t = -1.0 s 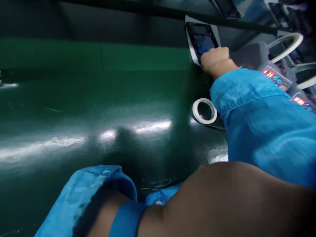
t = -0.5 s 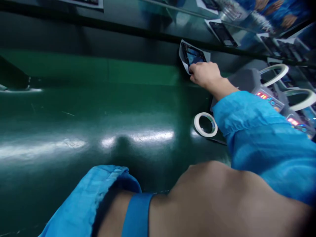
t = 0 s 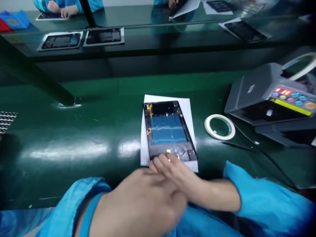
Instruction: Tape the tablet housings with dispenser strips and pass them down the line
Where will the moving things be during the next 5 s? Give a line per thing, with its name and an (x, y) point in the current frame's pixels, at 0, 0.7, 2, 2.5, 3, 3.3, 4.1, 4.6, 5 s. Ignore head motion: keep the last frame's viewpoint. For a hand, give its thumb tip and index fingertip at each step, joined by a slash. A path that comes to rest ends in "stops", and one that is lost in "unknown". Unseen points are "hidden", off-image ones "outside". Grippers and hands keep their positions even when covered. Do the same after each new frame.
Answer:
black tablet housing on white sheet: (169, 130) (171, 165) hidden hidden (182, 150) (175, 154) (175, 151) (173, 153) (173, 153)
small white tape strip: hidden hidden hidden outside (236, 147) (183, 125) (181, 126) stops
left hand: (174, 201)/(170, 205) (153, 204)/(149, 182) unknown
right hand: (161, 168)/(160, 169) (179, 134)/(171, 126) (309, 137)/(312, 128) outside (246, 150)/(237, 146) (188, 126)/(182, 121) (185, 132)/(180, 124) (186, 132)/(179, 126) (186, 125)/(183, 120)

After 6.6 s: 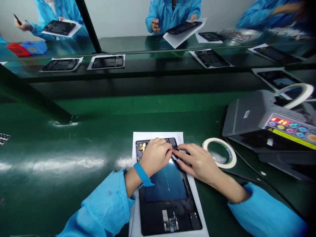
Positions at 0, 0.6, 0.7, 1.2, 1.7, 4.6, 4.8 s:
black tablet housing on white sheet: (166, 184) (166, 184) (166, 184) (166, 184) (163, 184) (164, 169) (165, 172)
small white tape strip: (174, 157) (174, 158) (174, 158) (160, 153) (143, 144) (148, 142) (148, 142)
small white tape strip: (270, 142) (270, 142) (270, 142) (270, 142) (270, 142) (270, 142) (278, 132)
left hand: (172, 150)/(171, 153) (171, 150)/(171, 153) (172, 149)/(172, 152) (147, 164)/(146, 152) (149, 163)/(145, 150) (143, 152)/(144, 143) (148, 153)/(145, 142)
right hand: (178, 159)/(173, 153) (178, 160)/(172, 154) (177, 160)/(172, 154) (164, 153)/(161, 147) (147, 144)/(146, 142) outside (280, 144)/(279, 135)

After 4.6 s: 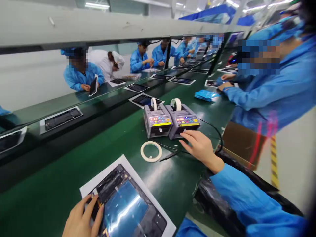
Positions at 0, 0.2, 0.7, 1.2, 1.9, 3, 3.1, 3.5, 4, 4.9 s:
black tablet housing on white sheet: (127, 209) (126, 211) (122, 219) (123, 218) (123, 210) (127, 211) (128, 210) (127, 234) outside outside
black tablet housing on white sheet: (145, 101) (145, 101) (145, 101) (145, 101) (145, 101) (145, 101) (145, 101) (145, 101) (145, 101) (131, 120)
small white tape strip: (160, 130) (161, 130) (146, 165) (127, 177) (129, 177) (132, 178) (132, 178) (132, 178) hidden hidden
left hand: (98, 210)/(99, 198) (101, 207)/(98, 197) (103, 211)/(101, 201) (132, 199)/(127, 189) (134, 195)/(128, 184) (103, 235)/(102, 215) outside outside outside outside
right hand: (181, 139)/(179, 134) (165, 136)/(162, 132) (148, 165)/(147, 165) (129, 176)/(127, 175) (129, 175)/(127, 174) (140, 192)/(132, 181) (140, 192)/(133, 182) (143, 200)/(133, 189) (136, 199)/(130, 192) (131, 136)/(131, 132)

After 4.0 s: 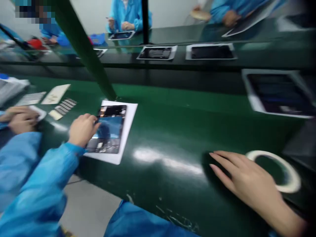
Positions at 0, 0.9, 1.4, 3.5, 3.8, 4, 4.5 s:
black tablet housing on white sheet: (109, 129) (111, 120) stops
black tablet housing on white sheet: (279, 93) (252, 86) (230, 85) (247, 164) (240, 165) (233, 162) (226, 155)
small white tape strip: hidden hidden hidden outside outside (274, 169) (230, 143)
left hand: (106, 122)/(102, 126) (178, 180)/(175, 178) (181, 178)/(174, 176) (215, 168)/(207, 171) (211, 165)/(204, 166) (196, 145)/(192, 142) (183, 134)/(183, 128)
right hand: (215, 165)/(211, 155) (247, 108)/(252, 104) (230, 104)/(228, 105) outside unknown

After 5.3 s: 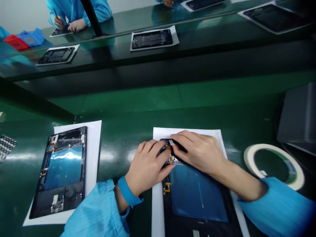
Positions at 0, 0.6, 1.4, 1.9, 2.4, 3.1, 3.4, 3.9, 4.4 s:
black tablet housing on white sheet: (197, 194) (197, 195) (200, 191) (200, 193) (213, 200) (216, 195) (212, 197) (206, 196) (204, 197)
small white tape strip: outside outside outside outside (225, 157) (224, 158) (219, 156) (216, 157) (212, 158)
left hand: (174, 165)/(170, 152) (173, 163)/(170, 153) (174, 156)/(174, 143) (173, 155)/(173, 144) (220, 163)/(220, 157) (220, 156)/(218, 159) (214, 156)/(214, 159) (212, 157)/(212, 159) (211, 158)/(210, 159)
right hand: (176, 141)/(172, 138) (173, 145)/(171, 143) outside outside (233, 164)/(223, 154) (228, 168)/(220, 154) (229, 169)/(217, 156) (229, 173)/(217, 160) (228, 173)/(216, 159)

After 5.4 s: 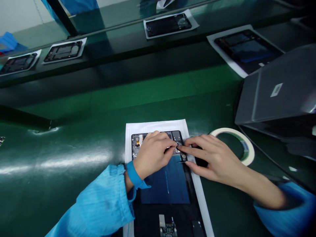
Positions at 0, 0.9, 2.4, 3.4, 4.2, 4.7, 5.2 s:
small white tape strip: (177, 148) (177, 148) (177, 145) (178, 148) (187, 150) (177, 141) (177, 141)
left hand: (175, 147)/(176, 149) (174, 146)/(175, 149) (173, 145)/(173, 148) (174, 145)/(178, 145) (181, 146)/(180, 145) (174, 146)/(173, 143) (174, 146)/(174, 143)
right hand: (187, 159)/(179, 149) (187, 159)/(177, 150) (184, 145)/(183, 141) (183, 152)/(181, 145) (194, 154)/(189, 154) (184, 143)/(182, 142) (182, 143)/(182, 144)

